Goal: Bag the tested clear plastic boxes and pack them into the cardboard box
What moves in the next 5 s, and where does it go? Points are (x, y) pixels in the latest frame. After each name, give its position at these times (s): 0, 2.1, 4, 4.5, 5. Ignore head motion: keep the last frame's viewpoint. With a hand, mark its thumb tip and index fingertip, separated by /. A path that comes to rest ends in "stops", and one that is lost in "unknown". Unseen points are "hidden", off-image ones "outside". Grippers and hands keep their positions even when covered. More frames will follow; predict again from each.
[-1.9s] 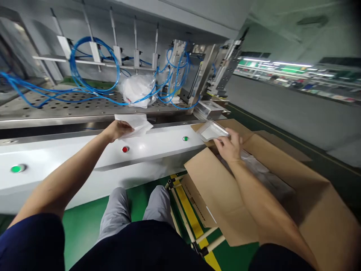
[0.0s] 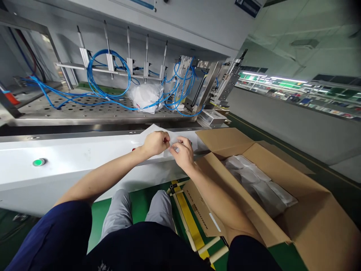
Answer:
white translucent bag: (169, 139) (174, 155) hidden hidden hidden
left hand: (166, 143)/(168, 142) (164, 155)/(161, 151) unknown

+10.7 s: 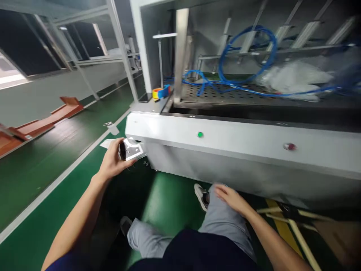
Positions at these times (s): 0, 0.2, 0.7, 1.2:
clear plastic box: (132, 149) (212, 144) (339, 150) outside
left hand: (135, 159)/(126, 141) (207, 158)/(207, 127) (313, 166)/outside (269, 125)/(256, 121)
right hand: (216, 189)/(215, 189) (254, 177)/(246, 165) outside/(335, 156) outside

